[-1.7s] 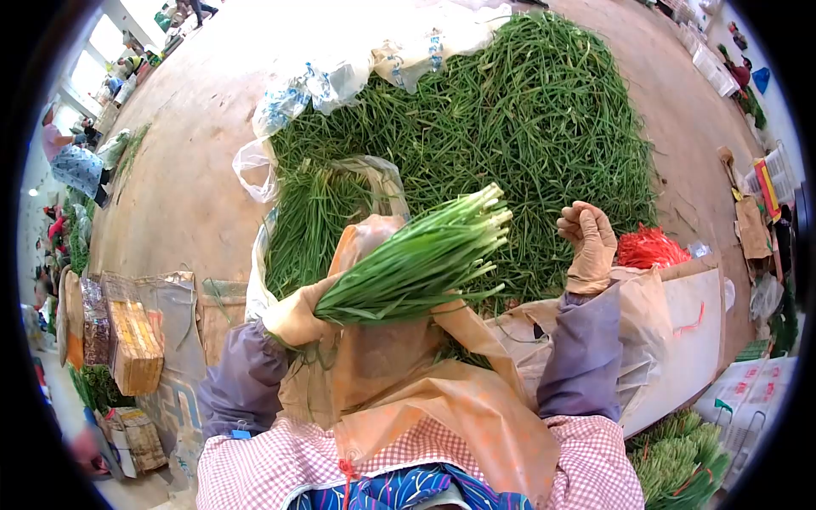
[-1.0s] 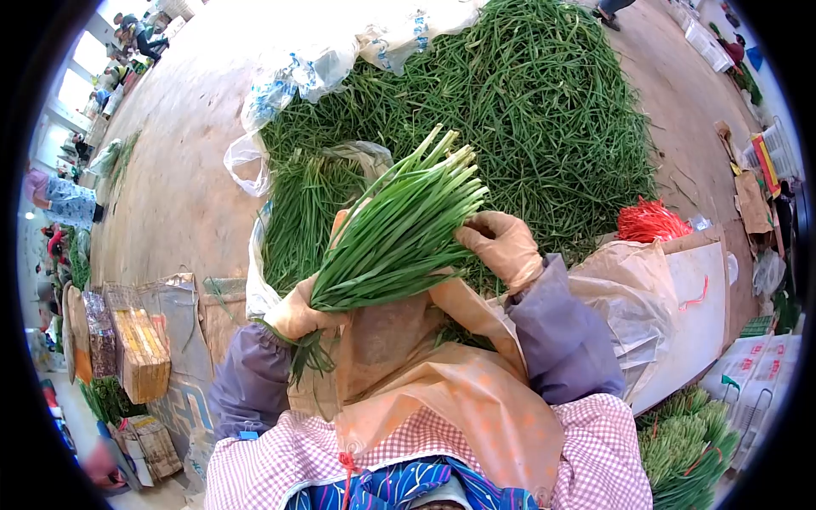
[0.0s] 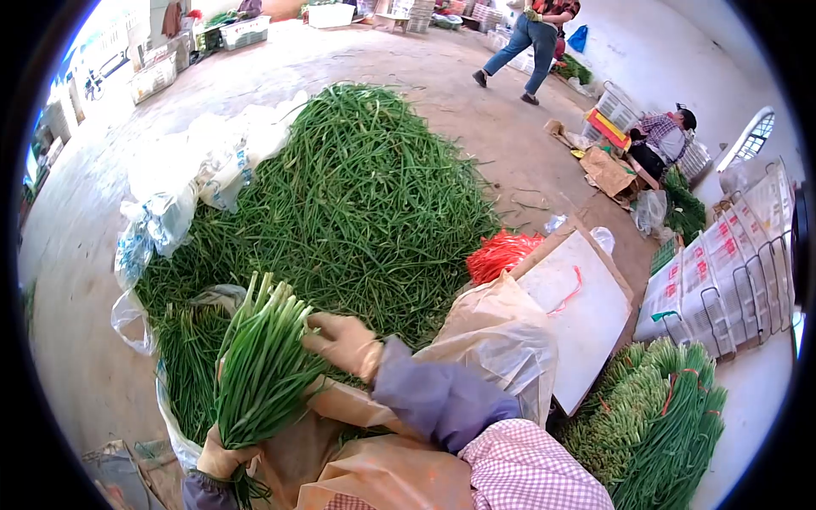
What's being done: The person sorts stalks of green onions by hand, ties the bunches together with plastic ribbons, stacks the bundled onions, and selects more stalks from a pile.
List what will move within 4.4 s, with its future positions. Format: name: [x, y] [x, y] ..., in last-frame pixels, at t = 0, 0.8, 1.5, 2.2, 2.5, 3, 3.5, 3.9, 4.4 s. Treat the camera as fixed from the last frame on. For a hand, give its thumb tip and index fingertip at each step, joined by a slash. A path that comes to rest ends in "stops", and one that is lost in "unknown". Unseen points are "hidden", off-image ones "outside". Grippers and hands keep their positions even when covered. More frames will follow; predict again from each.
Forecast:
thick bunch of green onions: [265, 363] [266, 369] [249, 366] [253, 363] [254, 371] [245, 367] [258, 375] [254, 371] [268, 371]
left hand: [260, 453]/[253, 425] [262, 447]/[254, 417] [254, 458]/[254, 443] [259, 460]/[259, 442] [262, 461]/[259, 448] [266, 464]/[261, 437] stops
right hand: [310, 336]/[307, 324] [290, 346]/[279, 336] [366, 320]/[360, 328] [338, 355]/[329, 358] [404, 303]/[403, 298] [256, 396]/[239, 383] [377, 266]/[378, 252] [292, 361]/[293, 353] [288, 303]/[282, 295]

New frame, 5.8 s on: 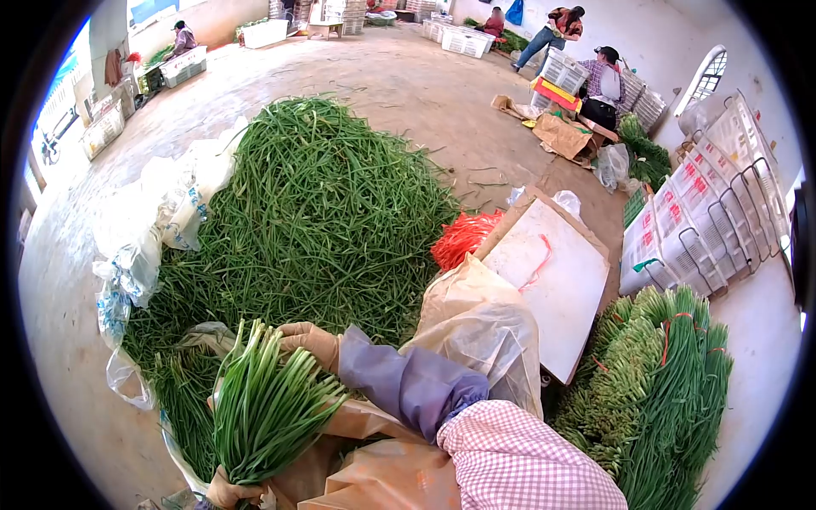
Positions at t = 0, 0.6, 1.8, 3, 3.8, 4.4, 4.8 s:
thick bunch of green onions: [268, 405] [253, 392] [318, 445] [321, 430] stops
left hand: [263, 493]/[264, 471] [261, 487]/[263, 473] [272, 503]/[216, 438] [318, 447]/[311, 413] [316, 447]/[312, 414] [311, 447]/[313, 414] [310, 447]/[312, 416]
right hand: [275, 342]/[268, 340] [355, 290]/[357, 287] [306, 345]/[274, 383] [345, 437]/[344, 436] [315, 392]/[316, 389] [370, 309]/[369, 294] [336, 396]/[330, 389]

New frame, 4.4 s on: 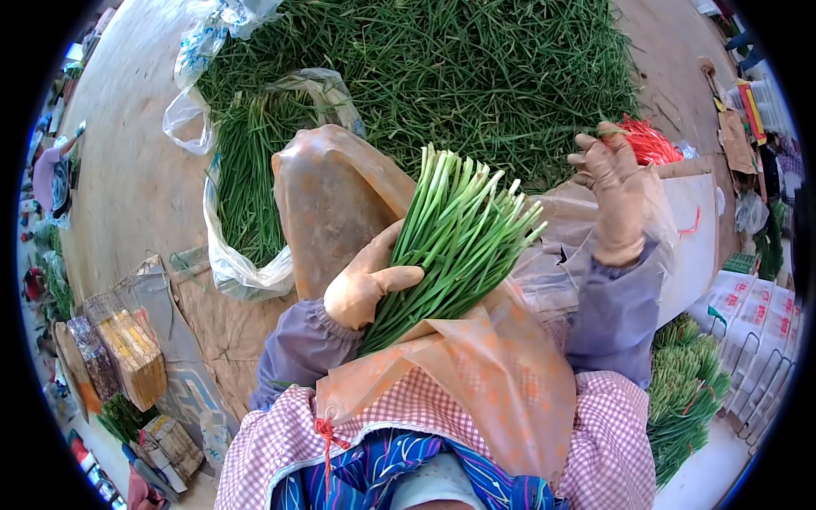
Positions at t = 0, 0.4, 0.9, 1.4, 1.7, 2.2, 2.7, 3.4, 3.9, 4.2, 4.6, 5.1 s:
thick bunch of green onions: [455, 245] [444, 247] [449, 246] [453, 246] [436, 247] [463, 249] [456, 243] [448, 251] [457, 243] [465, 244] stops
left hand: [423, 274]/[434, 223] [419, 272]/[430, 224] [424, 272]/[432, 225] [420, 266]/[433, 221] [420, 263]/[432, 220] [451, 301]/[447, 225] [452, 295]/[446, 221] [447, 296]/[442, 221] [447, 297]/[445, 221] [449, 281]/[453, 220] [465, 299]/[483, 244] [466, 292]/[474, 237]
right hand: [592, 146]/[592, 127] [489, 219]/[482, 204] [496, 203]/[496, 195] [540, 210]/[541, 184] [466, 270]/[464, 252] [650, 143]/[639, 134] [510, 247]/[510, 234] [466, 229]/[461, 208] [564, 196]/[566, 175] [548, 229]/[521, 192] [496, 210]/[488, 178] [606, 150]/[595, 146]

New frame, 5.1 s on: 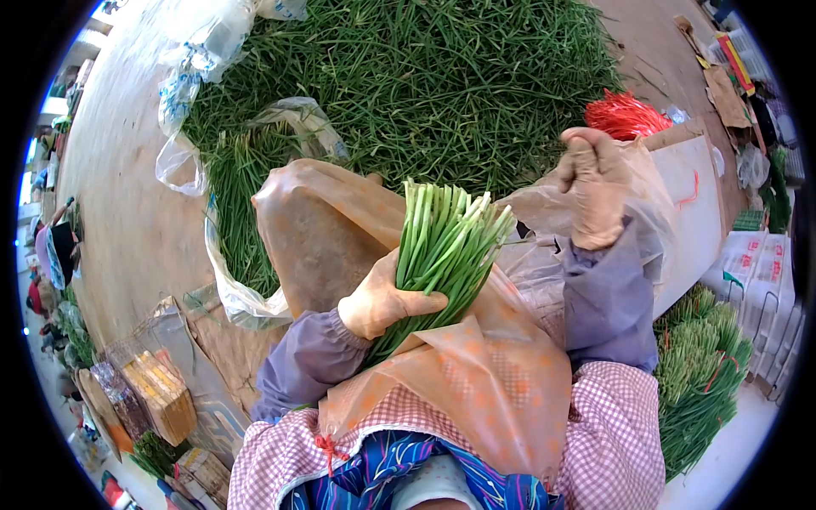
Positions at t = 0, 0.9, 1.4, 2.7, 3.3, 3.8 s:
thick bunch of green onions: [440, 261] [417, 252] [712, 161] hidden hidden hidden
left hand: [446, 305]/[452, 248] [447, 287]/[447, 236] [736, 207]/[732, 153] [255, 184]/[254, 177] [268, 163]/[240, 159] [243, 169]/[235, 165]
right hand: [573, 136]/[562, 134] [462, 222]/[458, 178] unknown

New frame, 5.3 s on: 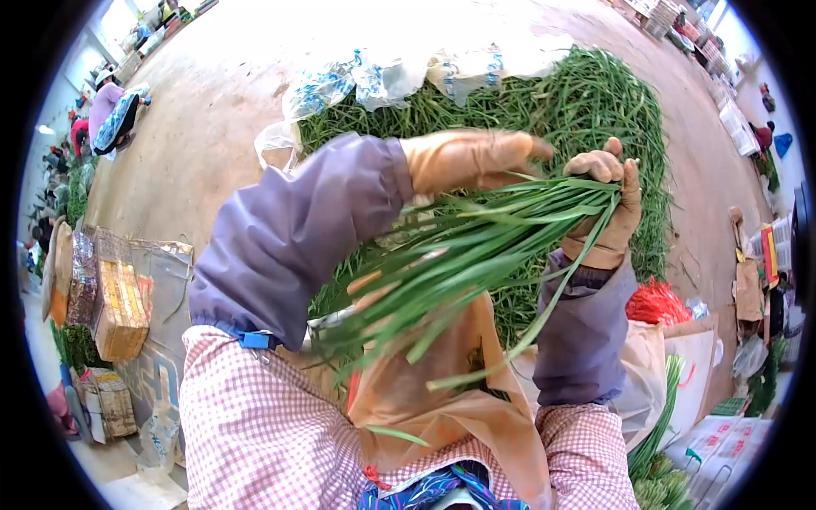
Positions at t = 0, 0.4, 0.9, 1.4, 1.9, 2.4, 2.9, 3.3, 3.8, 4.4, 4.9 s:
thin bunch of green onions: [478, 245] [534, 340] [483, 300] [442, 330] [436, 333] [440, 332] [443, 336] [443, 328] [436, 318] [438, 317] [439, 331]
left hand: [529, 137]/[543, 161] [529, 386]/[544, 356] [462, 354]/[472, 297] [416, 373]/[433, 344] [414, 378]/[430, 343] [403, 380]/[421, 353] [408, 379]/[424, 357] [398, 375]/[418, 355] [395, 373]/[418, 356] [396, 369]/[419, 358] [407, 380]/[427, 362]
right hand: [632, 165]/[620, 141] [622, 255]/[614, 228] [533, 297]/[508, 284] [628, 267]/[620, 261] [476, 337]/[478, 320] [517, 288]/[506, 277] [505, 314]/[500, 292] [582, 270]/[585, 267] [518, 311]/[514, 312] [565, 294]/[561, 291] [562, 313]/[564, 307]

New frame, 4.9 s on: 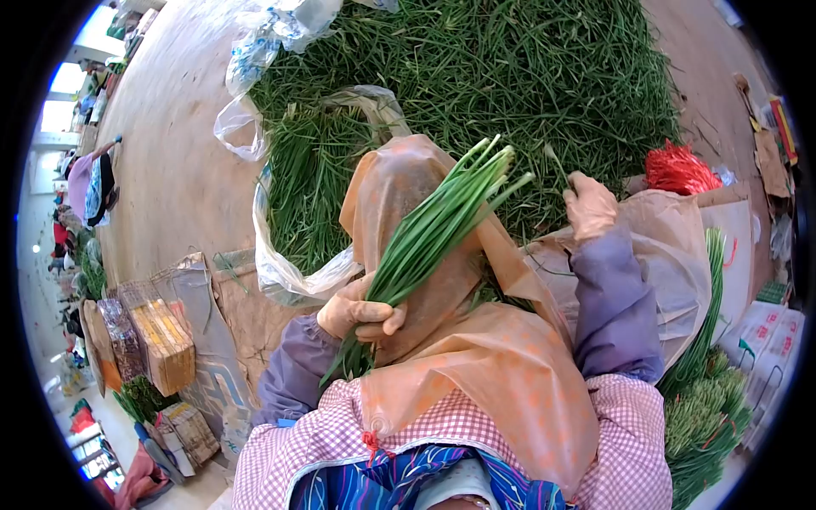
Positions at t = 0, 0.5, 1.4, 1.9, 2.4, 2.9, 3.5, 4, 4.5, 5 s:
thin bunch of green onions: [418, 242] [521, 224] [598, 252] [554, 189] [557, 173] [671, 238] [712, 273] [708, 284] [717, 278] hidden
left hand: [386, 309]/[412, 282] [500, 276]/[513, 212] [481, 74]/[480, 70] [484, 25]/[505, 21] [519, 37]/[543, 29] [640, 241]/[651, 215] [630, 217]/[630, 206] [635, 207]/[630, 212] [427, 96]/[423, 83] [292, 162]/[278, 164]
right hand: [570, 190]/[571, 183] [547, 169]/[526, 148] [596, 237]/[562, 189] [577, 203]/[530, 204] [542, 189]/[592, 104] [731, 183]/[725, 150] [768, 258]/[772, 218] [751, 244]/[744, 212] [727, 297]/[731, 291] [624, 150]/[622, 126]

